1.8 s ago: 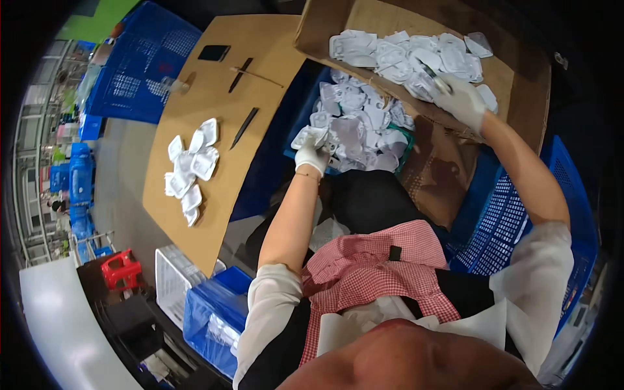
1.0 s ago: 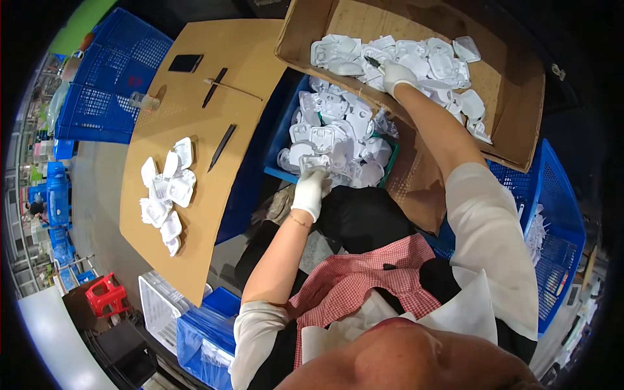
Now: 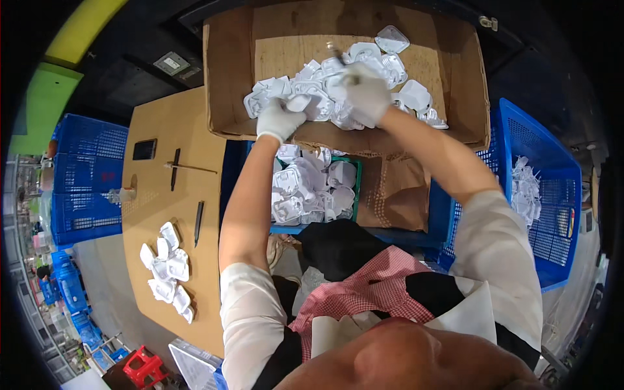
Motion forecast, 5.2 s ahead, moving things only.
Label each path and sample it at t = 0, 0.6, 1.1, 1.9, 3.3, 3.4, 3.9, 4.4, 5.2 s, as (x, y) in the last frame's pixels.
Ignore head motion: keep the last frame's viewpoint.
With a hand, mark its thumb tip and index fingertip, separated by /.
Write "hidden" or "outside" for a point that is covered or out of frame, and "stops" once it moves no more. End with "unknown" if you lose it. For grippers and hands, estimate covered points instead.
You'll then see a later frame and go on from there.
metal side cutters with grey handles: (338, 57) (544, 161) (399, 278) (245, 195) (246, 272) (246, 280) (246, 273) (240, 225) (209, 163)
white squarish plastic part: (296, 102) (319, 349) outside (190, 316) (167, 336) (165, 337) (175, 322) (182, 300) (184, 295)
wooden swab stick: (192, 168) (192, 168) (192, 168) (192, 168) (211, 295) (206, 304) (208, 296) (204, 243) (187, 178)
left hand: (300, 118)/(288, 108) (312, 317)/(291, 250) (330, 389)/(307, 338) (225, 290)/(198, 272) (195, 303)/(181, 306) (190, 305)/(178, 308) (207, 298)/(186, 298) (196, 282)/(190, 280) (195, 275)/(203, 278)
right hand: (345, 85)/(349, 77) (530, 173)/(532, 170) (392, 307)/(378, 290) (249, 215)/(252, 203) (255, 293)/(260, 291) (253, 301)/(258, 298) (254, 293)/(260, 290) (242, 240)/(248, 243) (219, 167)/(219, 160)

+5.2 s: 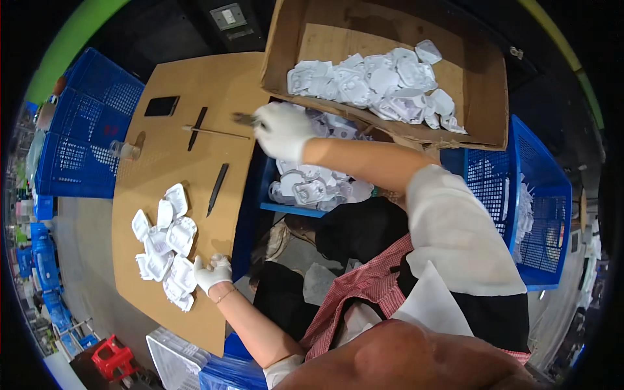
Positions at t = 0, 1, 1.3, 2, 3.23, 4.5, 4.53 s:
metal side cutters with grey handles: (250, 120) (442, 179) (418, 240) (424, 306) (460, 254) (422, 208) (423, 201)
white plastic part with round hole: hidden (413, 230) (408, 298) (422, 351) (421, 350) (307, 191) (306, 191)
left hand: (195, 256)/(202, 261) (430, 284)/(394, 199) (437, 349)/(384, 251) outside/(388, 300) (386, 360)/(409, 303) (281, 207)/(296, 204) (285, 206)/(298, 206)
right hand: (261, 126)/(260, 121) (442, 226)/(414, 212) (422, 278)/(404, 260) (446, 294)/(428, 287) (462, 271)/(454, 260) (428, 199)/(409, 200) (431, 191)/(412, 193)

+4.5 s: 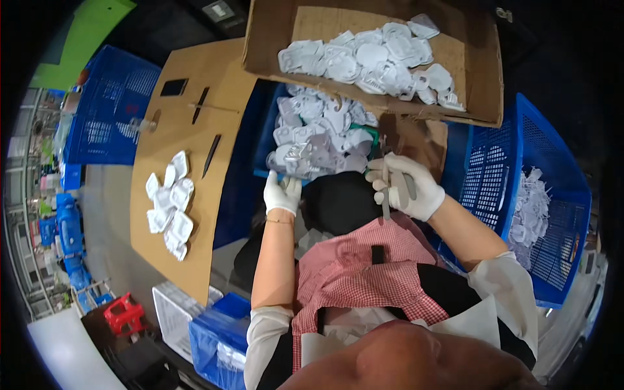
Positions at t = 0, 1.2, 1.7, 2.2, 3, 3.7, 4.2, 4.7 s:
metal side cutters with grey handles: (385, 171) (373, 152) (385, 221) (387, 250) (352, 277) (395, 103) (386, 56) (399, 43)
white plastic part with round hole: hidden (323, 197) (322, 222) (267, 271) (309, 259) (283, 158) (312, 139) (312, 139)
left hand: (269, 171)/(286, 173) (358, 231)/(294, 156) (351, 257)/(256, 224) (261, 343)/(265, 226) (313, 302)/(285, 205) (283, 158)/(284, 148) (282, 183)/(290, 179) (338, 176)/(341, 165)
right hand: (391, 160)/(375, 163) (370, 177)/(356, 169) (381, 250)/(373, 240) (404, 273)/(380, 240) (400, 270)/(368, 259) (402, 115)/(397, 107) (395, 72)/(394, 63) (411, 54)/(410, 43)

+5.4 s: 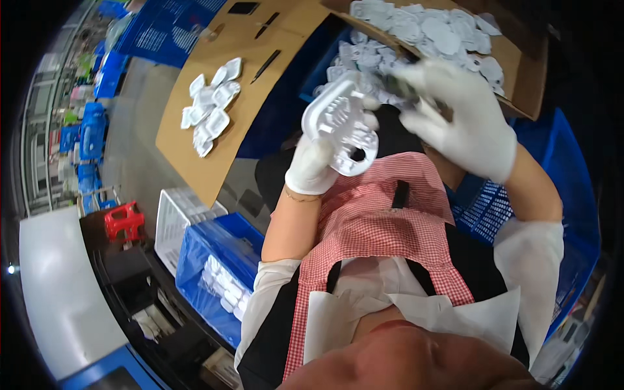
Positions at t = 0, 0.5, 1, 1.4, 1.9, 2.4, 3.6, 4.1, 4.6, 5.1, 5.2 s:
metal side cutters with grey handles: (409, 94) (371, 163) (380, 151) (422, 104) (411, 103) (412, 102) (408, 93) (409, 97) (407, 105) (419, 121) (422, 123)
white plastic part with round hole: (341, 124) (329, 149) (353, 137) (372, 126) (363, 121) (357, 118) (357, 122) (354, 118) (354, 121) (364, 126) (367, 127)
left hand: (329, 143)/(358, 80) (336, 243)/(322, 91) (387, 203)/(316, 81) (394, 154)/(316, 79) (386, 145)/(315, 77) (383, 156)/(287, 75) (371, 160)/(311, 100) (364, 155)/(307, 93) (350, 149)/(316, 85) (344, 121)/(335, 88) (349, 117)/(333, 86)
right hand: (416, 115)/(400, 80) (409, 166)/(390, 148) (414, 161)/(401, 146) (402, 135)/(401, 129) (391, 130)/(394, 114) (396, 121)/(392, 111) (398, 115)/(392, 104) (402, 124)/(387, 109) (396, 133)/(386, 118) (403, 141)/(395, 132) (404, 142)/(398, 132)

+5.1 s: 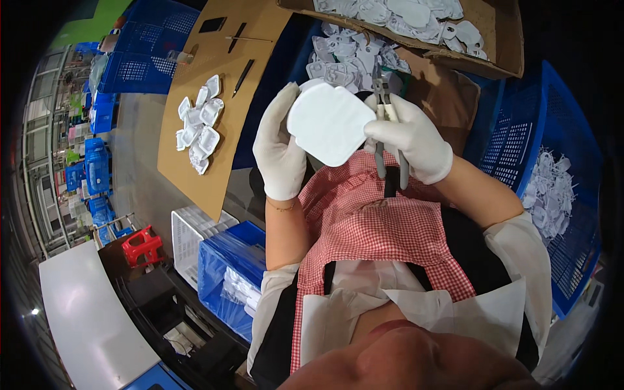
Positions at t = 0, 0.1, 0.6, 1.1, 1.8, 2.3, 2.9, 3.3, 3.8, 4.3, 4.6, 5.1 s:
metal side cutters with grey handles: (384, 105) (388, 106) (392, 107) (390, 115) (597, 156) (430, 11) (413, 9) (418, 15) (387, 108) (366, 141) (364, 180) (383, 132)
white plastic part with round hole: hidden hidden hidden hidden hidden hidden hidden (421, 29) (319, 128) (298, 174) (310, 159) (284, 178)
left hand: (310, 121)/(295, 92) (313, 117)/(292, 91) (319, 117)/(297, 91) (321, 116)/(301, 91) (318, 112)/(312, 97) (335, 113)/(333, 105) (331, 112)/(328, 104) (341, 100)/(337, 90) (333, 177)/(254, 99) (300, 216)/(249, 141) (303, 182)/(280, 122) (238, 172)/(292, 137)
right hand: (369, 129)/(362, 121) (372, 130)/(366, 121) (378, 130)/(369, 117) (378, 139)/(367, 127) (590, 166)/(597, 164) (435, 20)/(432, 12) (421, 16)/(420, 11) (423, 24)/(426, 19) (365, 123)/(372, 120) (346, 166)/(352, 156) (351, 177)/(352, 174) (391, 117)/(363, 126)

